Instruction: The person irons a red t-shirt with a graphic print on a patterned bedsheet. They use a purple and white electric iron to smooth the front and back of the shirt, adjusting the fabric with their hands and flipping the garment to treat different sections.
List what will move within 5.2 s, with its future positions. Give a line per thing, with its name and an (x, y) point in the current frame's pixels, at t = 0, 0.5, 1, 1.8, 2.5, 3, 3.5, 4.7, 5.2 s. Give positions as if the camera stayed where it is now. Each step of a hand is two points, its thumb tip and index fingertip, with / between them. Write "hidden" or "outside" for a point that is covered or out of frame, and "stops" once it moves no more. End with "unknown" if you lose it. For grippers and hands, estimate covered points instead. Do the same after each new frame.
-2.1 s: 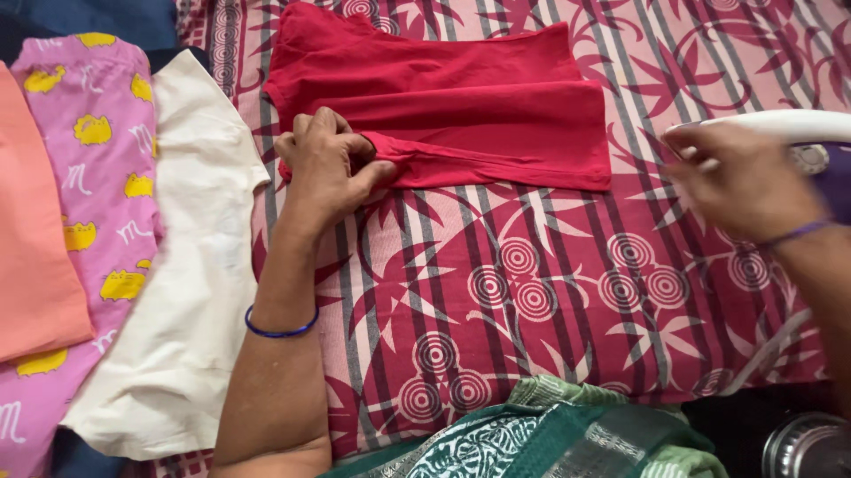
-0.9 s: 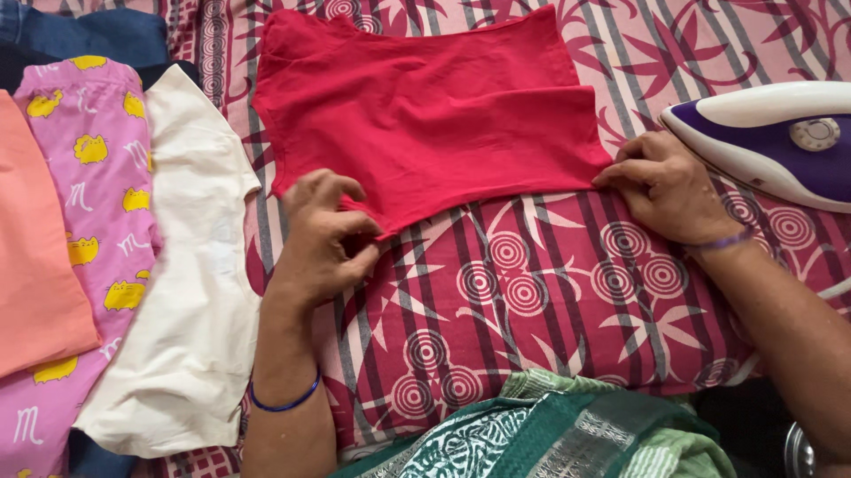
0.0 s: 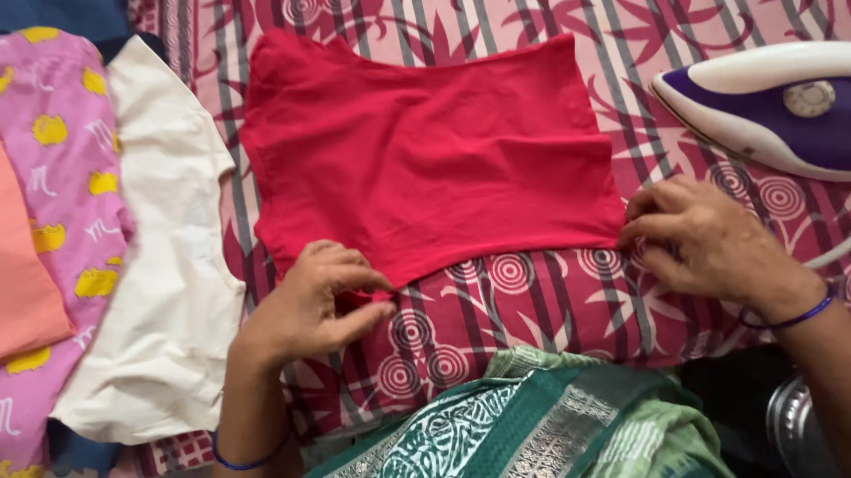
red graphic t-shirt: (425, 157) (418, 173) (421, 163) (425, 166) (400, 169) (400, 169) (387, 171) (370, 156) (382, 194)
purple and white electric iron: (782, 109) (782, 109) (782, 109) (782, 109) (773, 132) (741, 121) (526, 202) (427, 207) (328, 129)
left hand: (386, 312)/(386, 292) (582, 312)/(612, 235) (578, 337)/(616, 245) (317, 90)/(269, 73) (482, 202)/(470, 179) (399, 288)/(385, 249) (383, 302)/(389, 279) (386, 303)/(387, 287) (388, 306)/(386, 288)
right hand: (639, 245)/(627, 236) (569, 77)/(578, 70) (562, 30)/(578, 32) (529, 144)/(553, 80) (801, 99)/(814, 83) (753, 104)/(748, 85) (568, 187)/(540, 156) (456, 191)/(435, 151) (334, 106)/(341, 82)

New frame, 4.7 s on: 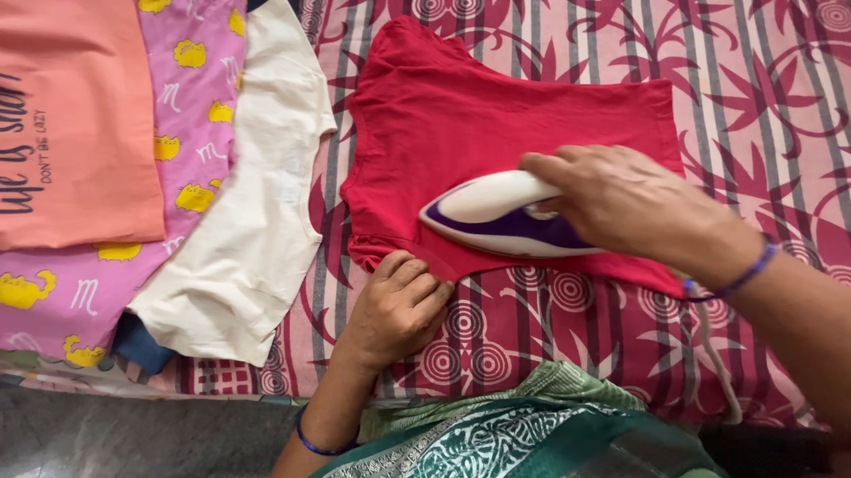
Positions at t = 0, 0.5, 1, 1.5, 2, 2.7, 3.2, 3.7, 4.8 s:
red graphic t-shirt: (492, 153) (492, 193) (489, 173) (493, 173) (501, 168) (497, 184) (503, 171) (498, 166) (499, 157)
purple and white electric iron: (525, 216) (445, 117) (471, 177) (668, 138) (706, 249) (813, 143) (814, 139) (809, 126) outside
left hand: (443, 301)/(450, 285) (444, 305)/(449, 287) (444, 300)/(447, 288) (438, 302)/(443, 280) (438, 300)/(445, 277) (404, 244)/(367, 217) (394, 62)/(340, 45) (385, 34)/outside (355, 73)/(339, 18)
right hand: (543, 208)/(531, 163) (443, 97)/(456, 76) (481, 157)/(490, 134) (682, 118)/(704, 89) (732, 230)/(742, 184) (812, 120)/(841, 103) (828, 115)/outside (817, 96)/(835, 76) outside

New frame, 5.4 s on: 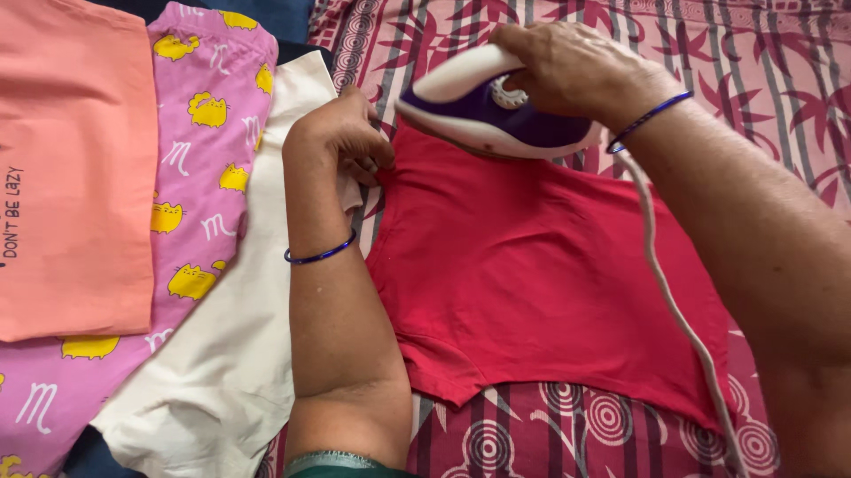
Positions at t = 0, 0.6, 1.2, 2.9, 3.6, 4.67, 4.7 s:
red graphic t-shirt: (539, 266) (538, 271) (559, 295) (775, 4) (566, 246) (553, 281) (552, 281)
purple and white electric iron: (503, 106) (590, 144) (795, 201) (843, 198) stops
left hand: (388, 167)/(378, 121) (417, 147)/(390, 94) (520, 144)/(546, 100) outside (448, 355)/(464, 348) (488, 135)/(474, 118) (490, 133)/(476, 111)
right hand: (505, 87)/(508, 58) (606, 125)/(607, 96) (773, 194)/(826, 82) outside (722, 404)/(712, 387) (627, 189)/(634, 155) (622, 188)/(629, 153)

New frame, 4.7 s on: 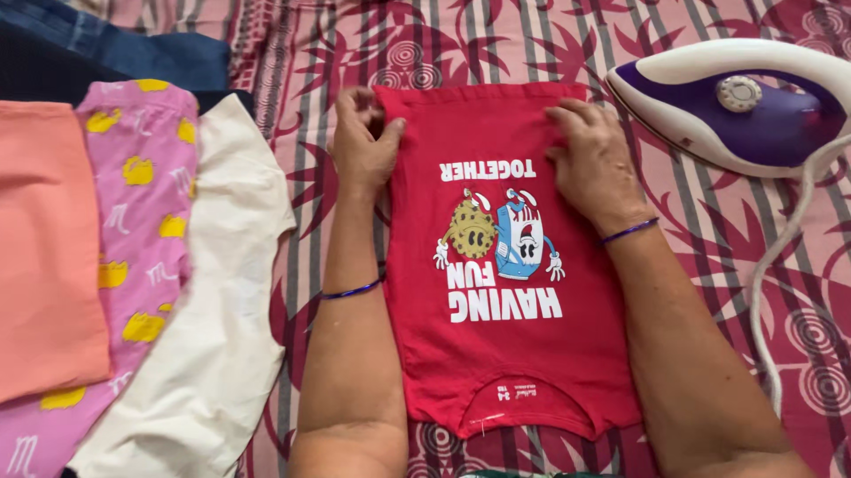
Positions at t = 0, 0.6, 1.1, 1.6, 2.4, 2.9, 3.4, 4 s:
red graphic t-shirt: (500, 252) (515, 242) (504, 271) (495, 276) (499, 283) (486, 273) (491, 261) (491, 261)
purple and white electric iron: (741, 106) (741, 106) (741, 106) (741, 106) (741, 106) (741, 106) (698, 137) (658, 165)
left hand: (400, 121)/(380, 101) (448, 103)/(436, 100) (494, 281)/(489, 233) (372, 350)/(340, 349) (388, 369)/(375, 351) (599, 464)/(609, 395) (634, 475)/(654, 389) (446, 252)/(417, 207)
right hand: (545, 151)/(545, 113) (540, 149)/(544, 115) (532, 251)/(534, 204) (596, 368)/(599, 301) (645, 368)/(664, 307) (651, 287)/(665, 283) unknown

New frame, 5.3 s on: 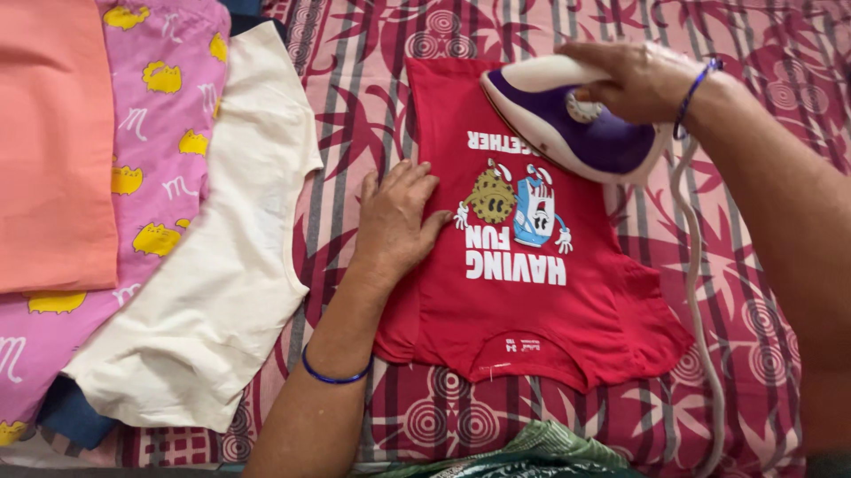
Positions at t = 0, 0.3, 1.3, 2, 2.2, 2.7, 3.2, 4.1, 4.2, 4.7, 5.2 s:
purple and white electric iron: (578, 117) (498, 71) hidden (745, 390) (694, 354) (684, 344) (690, 386) (562, 311) (535, 321) (515, 323) (482, 287)
left hand: (448, 214)/(434, 179) (449, 216)/(438, 179) (444, 216)/(433, 186) (448, 217)/(437, 185) (448, 218)/(437, 184) (449, 220)/(440, 187) (447, 221)/(438, 188) (360, 254)/(360, 250) (351, 269)/(353, 262) (334, 292)/(336, 286) (375, 341)/(301, 309)
right hand: (574, 95)/(559, 47) (492, 56)/(491, 23) unknown

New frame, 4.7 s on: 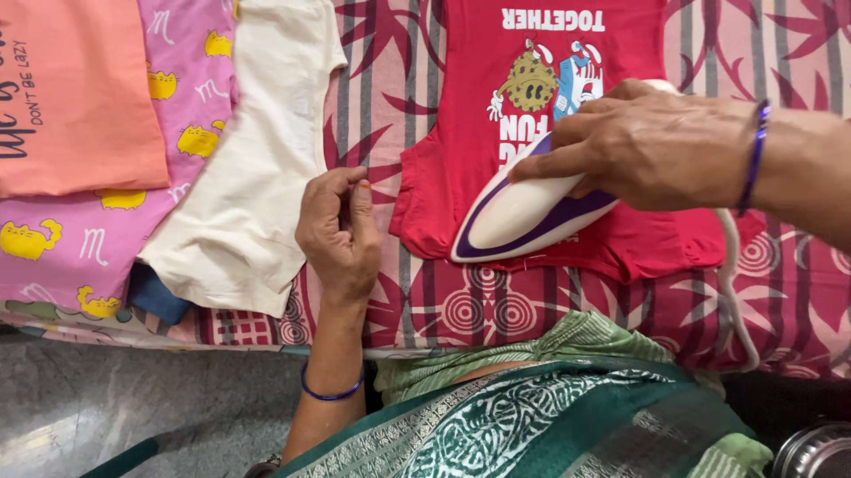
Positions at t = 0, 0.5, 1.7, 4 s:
purple and white electric iron: (552, 197) (519, 153) (433, 120) hidden
left hand: (364, 182)/(365, 175) (412, 232)/(336, 201) (397, 256)/(331, 258) (384, 230)/(385, 204)
right hand: (588, 186)/(520, 168) (577, 149)/(507, 120) (463, 89)/(403, 97) unknown

